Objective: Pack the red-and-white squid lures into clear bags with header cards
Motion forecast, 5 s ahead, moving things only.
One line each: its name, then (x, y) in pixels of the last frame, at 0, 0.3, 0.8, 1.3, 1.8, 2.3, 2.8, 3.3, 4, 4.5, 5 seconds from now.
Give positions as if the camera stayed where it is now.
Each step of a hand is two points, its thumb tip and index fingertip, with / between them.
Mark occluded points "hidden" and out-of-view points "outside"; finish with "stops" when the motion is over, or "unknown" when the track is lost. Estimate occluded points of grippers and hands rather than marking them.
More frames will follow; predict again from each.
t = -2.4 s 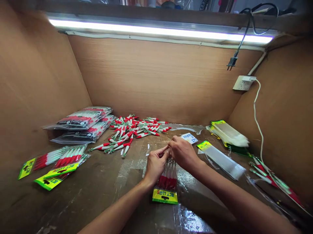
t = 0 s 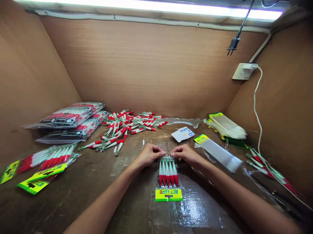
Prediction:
clear bag of lures with yellow header card: (168, 178) (169, 179) (169, 180) (169, 177) (168, 178) (169, 182) (168, 180) (167, 182) (170, 178) (110, 149) (38, 156)
left hand: (167, 154)/(165, 155) (166, 156)/(166, 157) (163, 159)/(164, 158) (168, 169)/(167, 158) (166, 169)/(168, 165) (167, 187)/(167, 167) (166, 186)/(166, 166) (163, 161)/(163, 161) (167, 162)/(167, 158) (90, 139)/(97, 137) (32, 148)/outside
right hand: (171, 155)/(170, 156) (171, 156)/(170, 156) (173, 157)/(170, 157) (174, 157)/(171, 159) (179, 163)/(171, 161) (188, 174)/(175, 163) (196, 187)/(179, 175) (175, 160)/(172, 159) (178, 152)/(174, 156) (181, 152)/(177, 146) (179, 153)/(175, 148)

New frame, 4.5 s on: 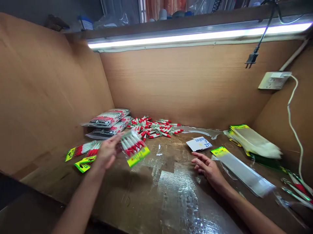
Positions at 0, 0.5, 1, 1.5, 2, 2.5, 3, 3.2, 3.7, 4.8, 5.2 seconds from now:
clear bag of lures with yellow header card: (134, 148) (88, 145) (91, 145) stops
white card sleeve with blue lettering: (199, 144) (199, 144) (174, 139) (162, 150) (164, 164) (163, 163) (165, 160) (165, 160) (165, 160) (168, 153) (167, 154)
red-and-white squid lure: hidden hidden hidden hidden hidden (163, 128) (177, 145) (175, 143) (173, 145) (171, 159) (170, 160)
left hand: (122, 137)/(126, 136) (87, 138)/(71, 134) (170, 162)/(162, 137) (164, 165)/(158, 140) (165, 178)/(164, 150) (159, 178)/(159, 152) (160, 169)/(160, 149) (160, 170)/(161, 150) (160, 170)/(160, 150) (161, 163)/(162, 143) (160, 165)/(162, 144)
right hand: (196, 160)/(192, 154) (193, 161)/(190, 155) (176, 152)/(179, 136) (172, 137)/(169, 137) (158, 129)/(158, 130) (161, 127)/(162, 130) (180, 145)/(175, 143) (179, 146)/(175, 144) (178, 147)/(177, 146) (175, 142)/(173, 145) (165, 136)/(167, 136)

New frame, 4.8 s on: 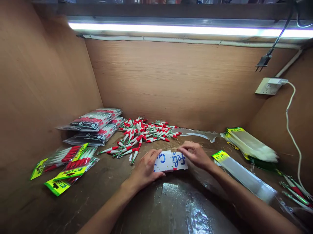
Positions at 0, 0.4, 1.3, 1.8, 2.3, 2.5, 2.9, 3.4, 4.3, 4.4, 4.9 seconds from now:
white card sleeve with blue lettering: (170, 161) (169, 162) (171, 171) (175, 172) (174, 171) (174, 171) (170, 173) (176, 173) stops
red-and-white squid lure: (175, 169) (173, 170) (175, 179) (178, 182) (178, 180) (178, 180) hidden hidden hidden hidden hidden
red-and-white squid lure: hidden hidden (163, 131) (189, 149) (188, 149) (189, 149) (180, 162) (175, 170) (175, 171) stops
left hand: (163, 174)/(164, 150) (161, 176)/(164, 151) (162, 185)/(166, 157) (165, 185)/(169, 159) (165, 183)/(168, 158) (166, 184)/(168, 159) (171, 180)/(172, 159) (179, 175)/(184, 173) (179, 177)/(184, 174) (178, 174)/(183, 179) (181, 178)/(185, 177)
right hand: (178, 149)/(176, 151) (164, 140)/(166, 139) (165, 131)/(164, 135) (195, 146)/(191, 154) (196, 146)/(191, 156) (196, 145)/(192, 156) (186, 165)/(178, 168) (178, 178)/(174, 180) (180, 176)/(175, 181) (180, 177)/(175, 181) (179, 178)/(175, 184)

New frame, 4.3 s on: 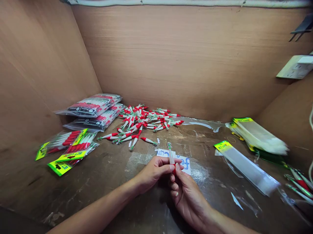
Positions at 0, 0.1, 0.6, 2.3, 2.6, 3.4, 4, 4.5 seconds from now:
white card sleeve with blue lettering: (174, 161) (174, 161) (174, 161) (175, 171) (176, 165) (177, 157) (175, 167) (178, 171)
red-and-white squid lure: hidden hidden hidden (140, 125) (180, 135) (196, 153) hidden hidden
left hand: (176, 167)/(182, 163) (175, 163)/(180, 168) (178, 168)/(182, 166) (167, 184)/(170, 157) (167, 178)/(171, 151) (168, 167)/(171, 143) (168, 176)/(177, 149) (168, 181)/(177, 153)
right hand: (178, 166)/(172, 169) (177, 166)/(172, 169) (176, 167)/(172, 172) (142, 128)/(142, 127) (188, 135)/(187, 132) (205, 160)/(202, 155) (187, 169)/(182, 169) (186, 135)/(184, 135)

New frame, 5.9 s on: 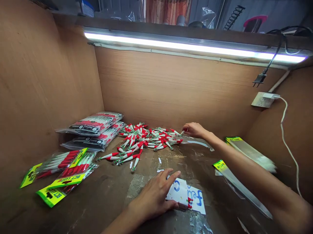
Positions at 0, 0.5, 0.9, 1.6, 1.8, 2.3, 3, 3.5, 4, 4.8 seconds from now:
red-and-white squid lure: (183, 133) (195, 152) (200, 154) (205, 173) (204, 175) (202, 176) (195, 190) (194, 194) hidden hidden
red-and-white squid lure: hidden hidden hidden (200, 160) (200, 160) (200, 160) (200, 160) (200, 160) (200, 160) (198, 148)
left hand: (176, 209)/(180, 173) (177, 209)/(181, 173) (176, 205)/(180, 171) (176, 201)/(183, 175) (176, 201)/(182, 175) (176, 202)/(182, 175) (175, 203)/(183, 175) (177, 204)/(185, 176) (177, 205)/(185, 181) (175, 210)/(183, 178)
right hand: (186, 131)/(185, 131) (200, 154)/(201, 157) (204, 152)/(202, 153) (217, 173)/(210, 179) (216, 177)/(209, 176) (214, 182)/(208, 175) (202, 191)/(200, 191) (195, 194)/(190, 193) (195, 195)/(188, 193) (199, 154)/(194, 153)

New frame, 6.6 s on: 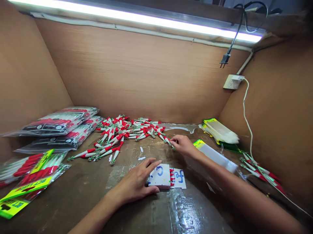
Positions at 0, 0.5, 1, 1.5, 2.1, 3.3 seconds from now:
white card sleeve with blue lettering: (166, 177) (165, 179) (165, 177) (167, 175) (167, 175) (169, 170)
red-and-white squid lure: hidden hidden (180, 144) (188, 153) (182, 157) (180, 161)
left hand: (155, 190)/(162, 162) (155, 190)/(159, 162) (154, 189)/(161, 163) (154, 187)/(163, 164) (153, 187)/(163, 163) (157, 184)/(162, 157)

